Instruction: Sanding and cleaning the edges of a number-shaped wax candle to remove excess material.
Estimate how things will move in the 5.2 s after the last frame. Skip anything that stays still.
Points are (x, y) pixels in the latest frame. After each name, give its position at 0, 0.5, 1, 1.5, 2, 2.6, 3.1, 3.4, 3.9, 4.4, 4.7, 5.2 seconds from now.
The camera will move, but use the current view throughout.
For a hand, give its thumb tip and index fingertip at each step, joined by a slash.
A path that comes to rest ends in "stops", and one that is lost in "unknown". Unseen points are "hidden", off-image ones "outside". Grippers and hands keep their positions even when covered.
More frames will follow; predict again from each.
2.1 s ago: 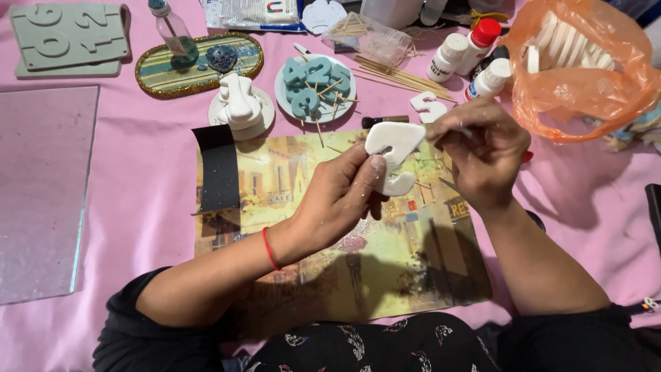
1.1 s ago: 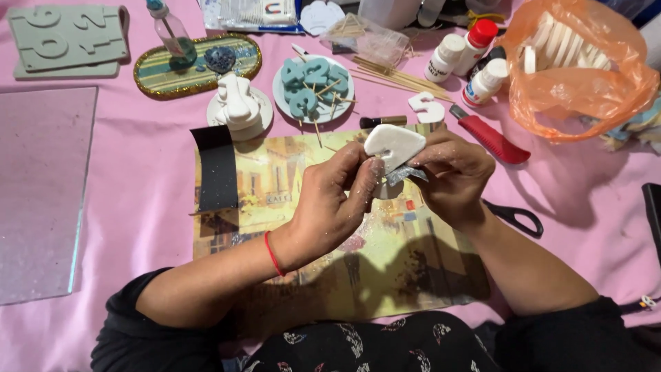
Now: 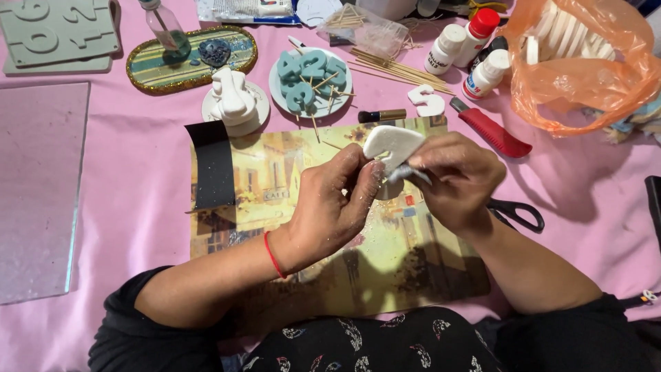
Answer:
large white number 2 candle: (391, 159) (382, 152) (385, 156) (370, 129) (376, 131) (367, 117) (369, 125) (372, 126) (372, 133) stops
small gray piece of sandpaper: (409, 174) (410, 149) (413, 154) (450, 133) (420, 132) (417, 132) (402, 140) (403, 142) (406, 144) (401, 146) (395, 147) (395, 163)
left hand: (375, 162)/(370, 179) (367, 152)/(374, 171) (370, 154)/(369, 179) (372, 150)/(376, 141) (373, 157)/(363, 155) (363, 144)/(360, 137) (362, 148)/(355, 150) (367, 152)/(360, 152) (377, 160)/(360, 160) (373, 158)/(369, 145) (374, 159)/(366, 153) (368, 158)/(351, 144)
right hand: (400, 169)/(416, 168) (399, 151)/(409, 149) (399, 137)/(407, 145) (452, 132)/(471, 118) (426, 149)/(442, 135) (424, 145)/(431, 126) (416, 152)/(420, 140) (425, 161)/(424, 147) (420, 157)/(420, 135) (415, 162)/(419, 146) (415, 161)/(418, 146) (406, 167)/(416, 160)

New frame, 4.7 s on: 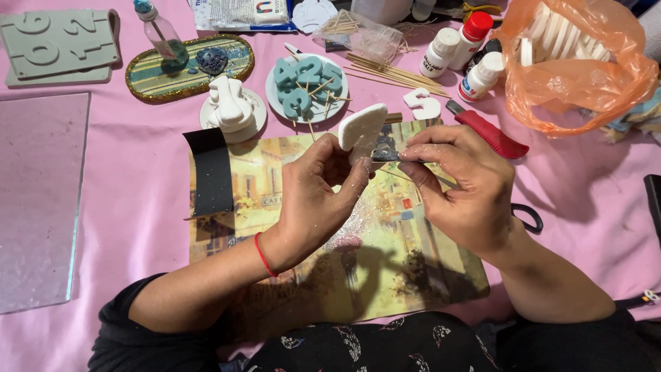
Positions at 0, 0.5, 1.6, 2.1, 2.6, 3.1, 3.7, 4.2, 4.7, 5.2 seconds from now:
large white number 2 candle: (362, 136) (360, 140) (372, 149) (374, 139) (380, 164) (382, 158) (363, 137) (374, 141) (378, 139) (382, 142)
small gray piece of sandpaper: (387, 154) (387, 170) (389, 170) (390, 165) (391, 178) (385, 177) (388, 161) (393, 164) (388, 165) (389, 171)
left hand: (367, 166)/(358, 160) (360, 165)/(343, 151) (381, 174)/(381, 178) (377, 171)/(375, 166) (384, 180)/(385, 184) (373, 180)/(386, 180) (376, 169)/(376, 156) (376, 172)/(378, 173) stops
right hand: (407, 167)/(409, 153) (399, 174)/(408, 167) (398, 158)/(401, 154) (390, 184)/(397, 163) (395, 171)/(399, 170) (393, 174)/(398, 170) (405, 154)/(408, 158) (396, 175)/(398, 158) (399, 164)/(402, 154) (400, 173)/(399, 166)

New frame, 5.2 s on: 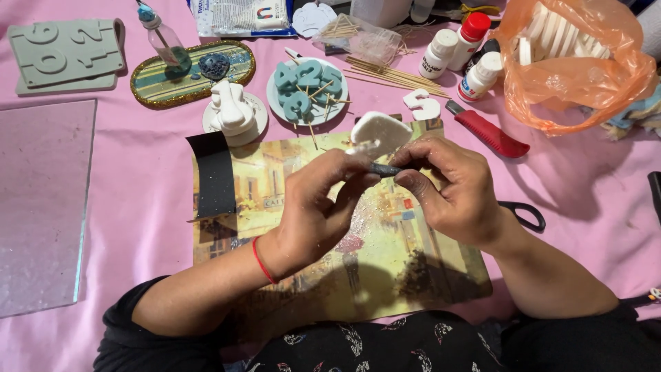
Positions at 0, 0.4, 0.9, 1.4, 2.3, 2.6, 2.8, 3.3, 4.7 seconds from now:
large white number 2 candle: (378, 141) (377, 139) (372, 139) (379, 141) (368, 135) (378, 131) (380, 143) (391, 149) (387, 155)
small gray piece of sandpaper: (386, 169) (381, 170) (382, 164) (377, 170) (389, 173) (406, 158) (403, 155) (389, 168) (385, 172)
left hand: (374, 171)/(376, 170) (383, 181)/(381, 172) (373, 172)/(368, 162) (378, 178)/(376, 170) (378, 182)/(376, 163) (366, 178)/(381, 146) (373, 181)/(359, 125) (381, 186)/(380, 145) (375, 188)/(378, 151)
right hand: (397, 172)/(396, 165) (391, 177)/(393, 165) (386, 182)/(396, 172) (393, 178)/(400, 173) (401, 164)/(395, 163) (435, 161)/(432, 146) (434, 154)/(427, 147) (405, 173)/(402, 158) (401, 183)/(397, 170)

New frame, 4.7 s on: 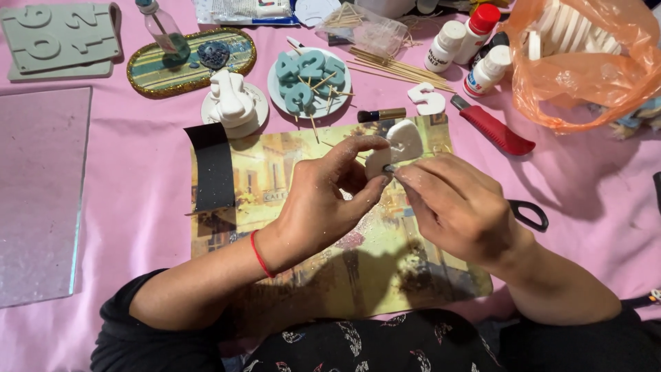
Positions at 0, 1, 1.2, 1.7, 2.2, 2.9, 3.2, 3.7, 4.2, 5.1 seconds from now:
right hand: (406, 180)/(403, 168) (406, 178)/(404, 164) (405, 181)/(405, 168) (403, 178)/(402, 165) (404, 180)/(398, 165) (395, 185)/(394, 162) (393, 184)/(390, 167) (398, 183)/(395, 166) (407, 179)/(402, 168) (421, 186)/(400, 177)

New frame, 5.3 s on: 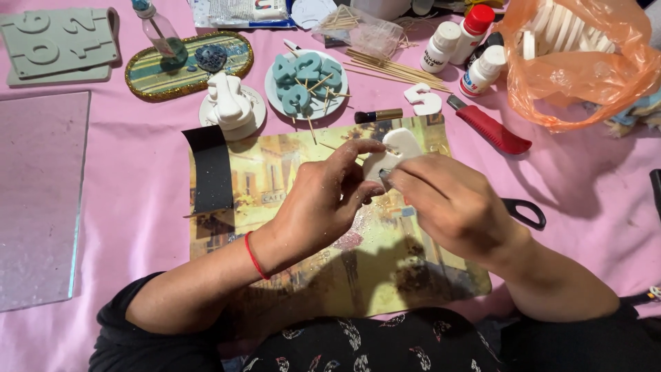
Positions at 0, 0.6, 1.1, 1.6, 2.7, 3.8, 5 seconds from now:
large white number 2 candle: (390, 159) (393, 159) (393, 161) (390, 162) (389, 163) (389, 170) (398, 178)
small gray piece of sandpaper: (385, 175) (390, 175) (389, 176) (387, 178) (385, 179) (388, 184) (426, 203)
left hand: (378, 189)/(380, 150) (377, 190)/(382, 148) (375, 191)/(381, 149) (378, 193)/(382, 153) (377, 193)/(379, 152) (380, 198)/(385, 163) (364, 192)/(385, 148)
right hand: (413, 187)/(393, 175) (417, 190)/(405, 178) (411, 189)/(401, 176) (408, 185)/(395, 175) (407, 188)/(395, 173) (405, 190)/(392, 174) (447, 193)/(447, 188)

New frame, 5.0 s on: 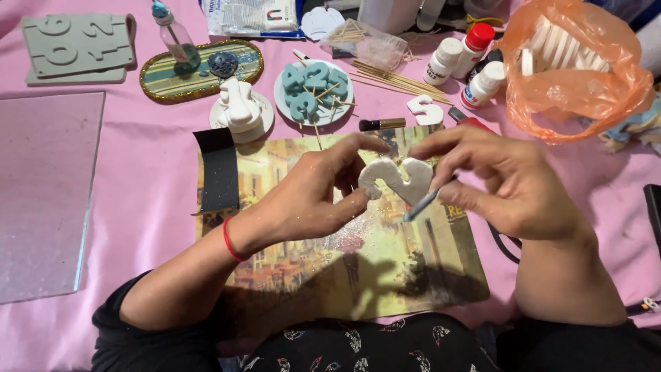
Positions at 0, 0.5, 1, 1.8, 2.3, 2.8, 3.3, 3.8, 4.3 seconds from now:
large white number 2 candle: (397, 180) (384, 148) (375, 155) (368, 164) (371, 168) (372, 169) stops
small gray piece of sandpaper: (423, 204) (379, 196) (357, 235) (378, 166) (373, 166) (377, 169) (377, 169) (367, 172) (365, 173)
left hand: (365, 193)/(385, 152) (385, 174)/(389, 158) (374, 177)/(379, 159) (377, 181)/(376, 164) (380, 185)/(375, 185) (387, 187)/(374, 187) (386, 188)/(373, 190) (391, 190)/(376, 191) (392, 191)/(375, 194)
right hand: (443, 195)/(443, 189) (396, 192)/(397, 184) (365, 228)/(367, 221) (404, 157)/(393, 164) (402, 165)/(388, 171) (408, 168)/(391, 177) (406, 169)/(393, 178) (395, 171)/(381, 178) (396, 169)/(381, 177)

